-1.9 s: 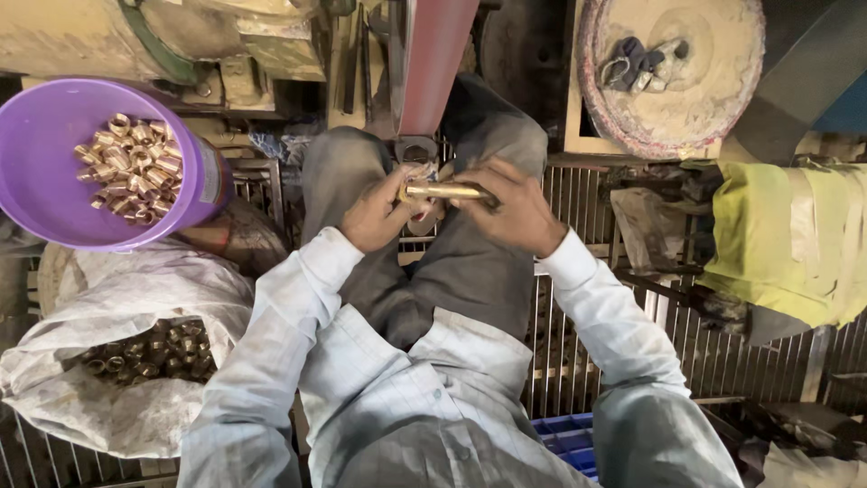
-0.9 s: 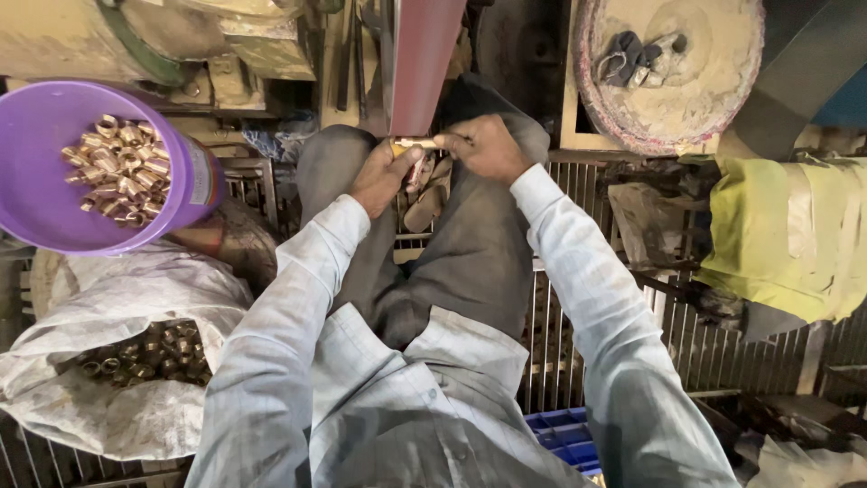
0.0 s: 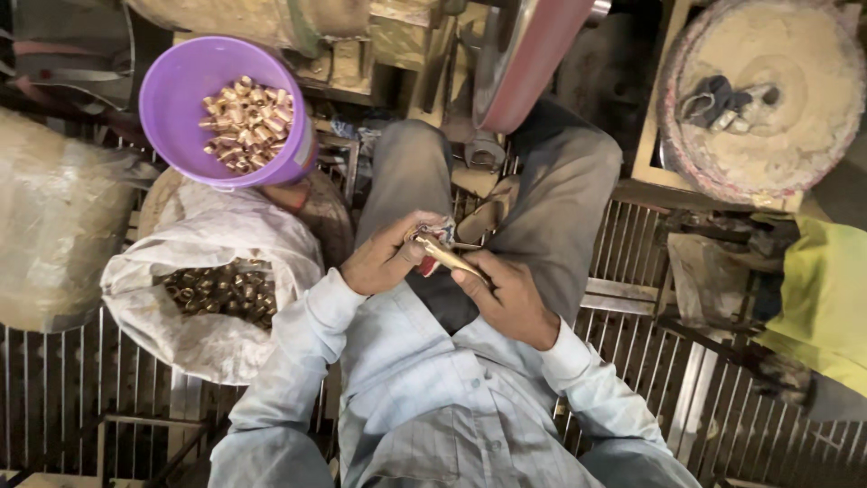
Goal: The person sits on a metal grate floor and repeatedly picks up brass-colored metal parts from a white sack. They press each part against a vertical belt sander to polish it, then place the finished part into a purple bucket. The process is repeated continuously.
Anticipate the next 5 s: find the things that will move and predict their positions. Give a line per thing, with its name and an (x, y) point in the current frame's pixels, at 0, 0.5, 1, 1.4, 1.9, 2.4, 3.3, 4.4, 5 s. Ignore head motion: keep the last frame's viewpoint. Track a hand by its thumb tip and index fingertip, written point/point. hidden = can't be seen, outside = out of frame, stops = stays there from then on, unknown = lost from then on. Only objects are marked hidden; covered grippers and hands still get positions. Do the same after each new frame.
brass holding rod: (458, 263) (424, 268) (441, 279) (440, 268) (442, 270) (443, 272) (444, 271) (441, 260) (450, 257)
cloth-wrapped red and yellow support tool: (429, 244) (364, 228) (298, 253) (258, 269) (218, 284) hidden hidden (234, 392) hidden
small brass fitting: (428, 243) (357, 218) hidden hidden hidden hidden hidden hidden hidden
left hand: (421, 246)/(440, 221) (349, 198)/(364, 210) (167, 106)/(159, 100) (217, 262)/(218, 265) (242, 267)/(218, 243) (219, 284)/(204, 274) (223, 351)/(245, 362) (208, 360)/(226, 354) (222, 282)/(212, 274)
right hand: (458, 274)/(459, 261) (425, 283)/(439, 279) (441, 290)/(447, 282) (442, 279)/(452, 287) (445, 281)/(455, 284) (446, 284)/(460, 289) (447, 280)/(456, 285) (446, 272)/(453, 276) (454, 269)/(463, 279)

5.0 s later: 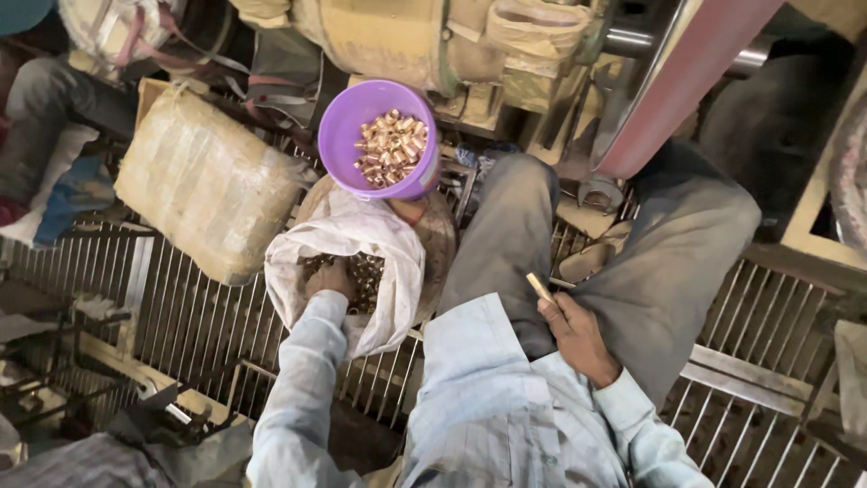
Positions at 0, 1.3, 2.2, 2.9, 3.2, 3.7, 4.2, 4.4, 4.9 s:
brass holding rod: (542, 290) (529, 306) (570, 329) (568, 327) (570, 324) (575, 311) (567, 311) (576, 316) (582, 332)
cloth-wrapped red and yellow support tool: hidden (393, 299) (509, 308) (517, 307) (520, 306) (532, 283) (558, 294) stops
small brass fitting: hidden (416, 286) (538, 311) (543, 309) (548, 305) (553, 292) (557, 302) (558, 302) (562, 309)
left hand: (347, 272)/(341, 264) (417, 300)/(403, 270) (538, 324)/(541, 298) (540, 320)/(558, 302) (546, 313)/(559, 303) (529, 266)/(537, 252) (566, 282)/(568, 287) (552, 273)/(559, 295) (559, 274)/(564, 292)
right hand: (544, 302)/(551, 315) (530, 320)/(534, 297) (567, 346)/(573, 321) (563, 343)/(576, 316) (567, 335)/(561, 318) (570, 324)/(584, 303) (560, 325)/(564, 306) (560, 316)/(565, 299) (578, 311)/(564, 326)

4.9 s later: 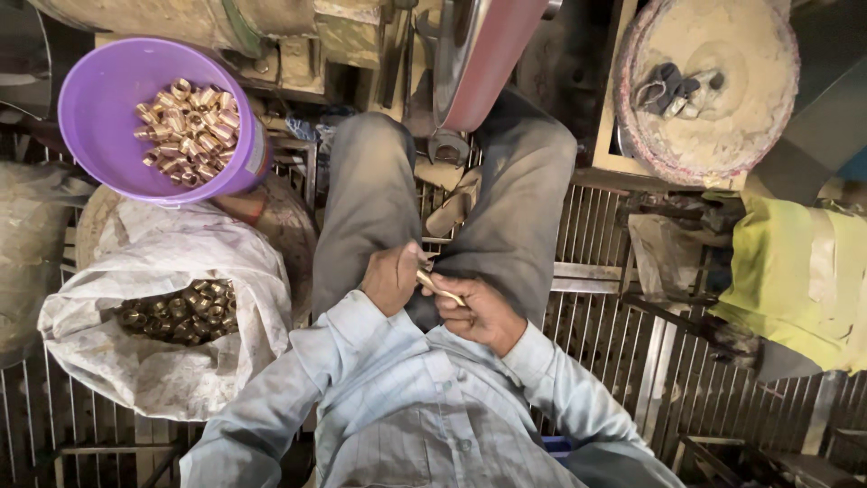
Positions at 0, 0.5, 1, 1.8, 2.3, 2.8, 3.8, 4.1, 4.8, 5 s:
brass holding rod: (447, 293) (466, 285) (475, 283) (479, 187) (479, 144) (475, 141) (475, 145) (468, 169) (482, 161) (476, 147)
cloth-wrapped red and yellow support tool: (421, 264) (405, 266) (431, 276) (445, 192) (446, 155) (446, 154) (447, 157) (442, 173) (449, 167) (445, 158)
small brass fitting: (424, 278) (439, 267) (446, 267) (456, 184) (455, 142) (453, 139) (453, 142) (448, 163) (458, 159) (453, 145)
left hand: (412, 246)/(421, 260) (382, 241)/(402, 238) (424, 264)/(437, 242) (457, 195)/(463, 189) (458, 149)/(470, 152) (456, 146)/(463, 150) (458, 147)/(464, 151) (458, 173)/(460, 161) (463, 170)/(467, 163) (460, 153)/(467, 155)
right hand: (438, 275)/(430, 293) (473, 277)/(454, 298) (486, 275)/(470, 302) (482, 197)/(485, 180) (479, 150)/(481, 136) (477, 148)/(477, 135) (478, 149)/(477, 137) (482, 171)/(477, 178) (486, 169)/(487, 151) (483, 153)/(481, 139)

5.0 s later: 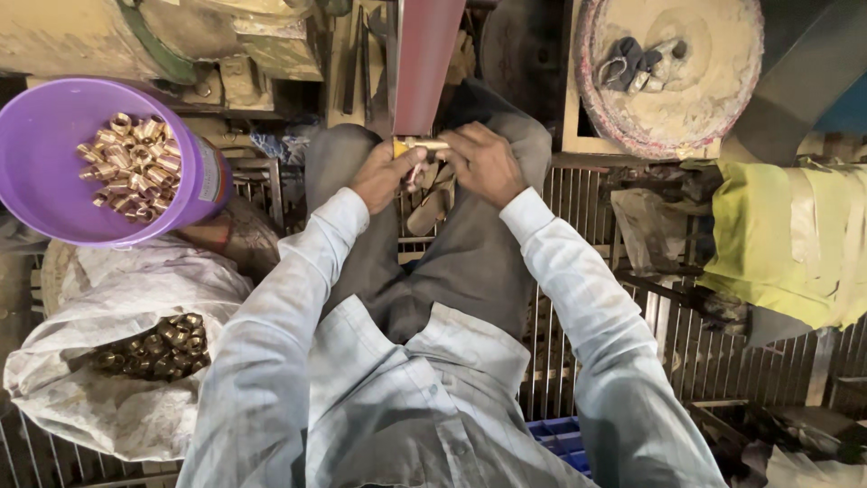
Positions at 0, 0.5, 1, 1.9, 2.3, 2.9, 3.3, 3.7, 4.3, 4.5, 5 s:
brass holding rod: (436, 145) (433, 136) (435, 138) (436, 166) (431, 143) (429, 140) (426, 143) (437, 146) (430, 149) stops
small brass fitting: (413, 144) (411, 135) (414, 137) (412, 163) (410, 142) stops
left hand: (422, 151)/(431, 152) (419, 139)/(429, 143) (419, 139)/(427, 146) (421, 174)/(429, 163) (418, 149)/(428, 149) (419, 145)/(423, 147) (418, 148)/(427, 148) (421, 149)/(431, 144) (420, 160)/(427, 153) (422, 155)/(432, 152) (421, 151)/(427, 150)
right hand: (444, 151)/(440, 136) (435, 142)/(435, 128) (439, 142)/(435, 130) (447, 174)/(446, 155) (444, 148)/(439, 133) (435, 144)/(436, 135) (434, 139)/(439, 143) (437, 132)/(447, 154) (442, 157)/(439, 136) (442, 153)/(440, 137) (438, 147)/(439, 139)

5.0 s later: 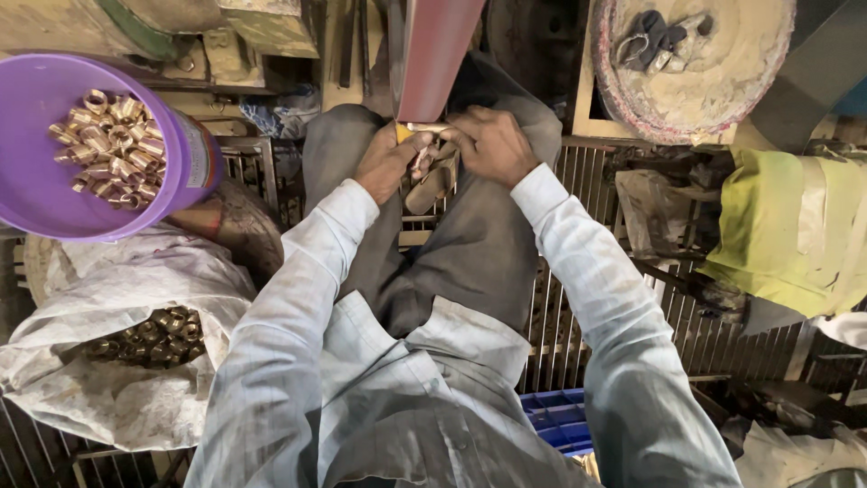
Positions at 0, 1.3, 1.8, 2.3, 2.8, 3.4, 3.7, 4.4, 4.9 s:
brass holding rod: (435, 127) (442, 164) (425, 284) (379, 308) (365, 286) (384, 283) (393, 275) (381, 286) (322, 307)
cloth-wrapped red and yellow support tool: (412, 142) (410, 168) (384, 264) (353, 282) (275, 259) hidden hidden (138, 326) (213, 323)
small brass fitting: (415, 126) (416, 158) (391, 273) hidden hidden hidden hidden hidden hidden
left hand: (428, 134)/(435, 133) (427, 172)/(431, 150) (396, 296)/(402, 250) (375, 288)/(375, 280) (245, 231)/(281, 263) outside (148, 317)/(160, 322) (165, 315)/(155, 307) (245, 315)/(245, 290)
right hand: (447, 131)/(448, 122) (460, 158)/(459, 182) (429, 301)/(433, 273) (384, 309)/(385, 331) (371, 308)/(384, 291) (389, 298)/(397, 289) (395, 287)/(403, 284) (380, 298)/(384, 285) (335, 321)/(330, 298)

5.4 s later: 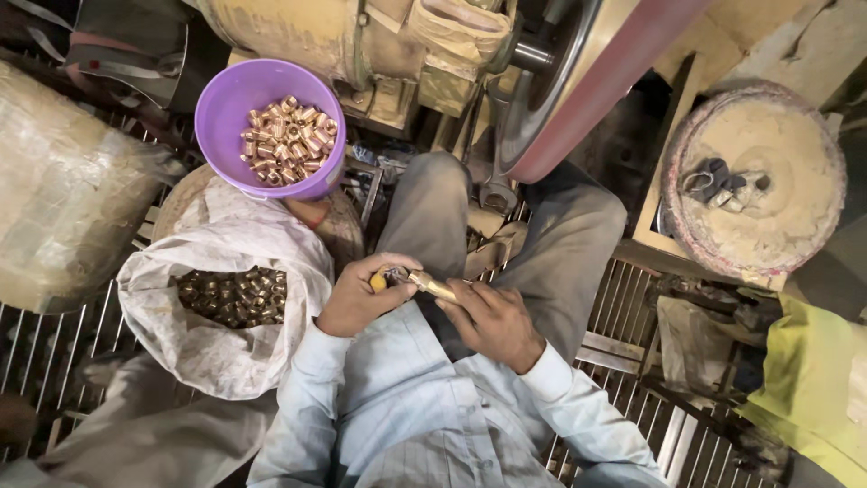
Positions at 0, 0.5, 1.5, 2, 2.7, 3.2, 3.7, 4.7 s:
brass holding rod: (444, 293) (471, 292) (502, 272) (496, 251) (508, 268) (519, 290) (534, 241) (539, 196)
cloth-wrapped red and yellow support tool: (387, 278) (407, 275) (484, 284) (474, 271) (473, 275) (483, 272) (498, 240) (510, 200)
small brass fitting: (420, 279) (442, 275) (494, 264) (485, 246) (487, 258) (486, 274) (508, 234) (517, 190)
left hand: (412, 289)/(419, 268) (420, 274)/(432, 253) (493, 270)/(493, 249) (482, 226)/(485, 226) (473, 264)/(483, 260) (481, 285)/(493, 267) (501, 248)/(511, 224) (519, 199)/(529, 203)
right hand: (444, 303)/(451, 280) (459, 300)/(463, 283) (496, 278)/(496, 263) (495, 253)/(492, 259) (504, 282)/(494, 274) (511, 299)/(508, 292) (537, 252)/(545, 234) (543, 205)/(545, 191)

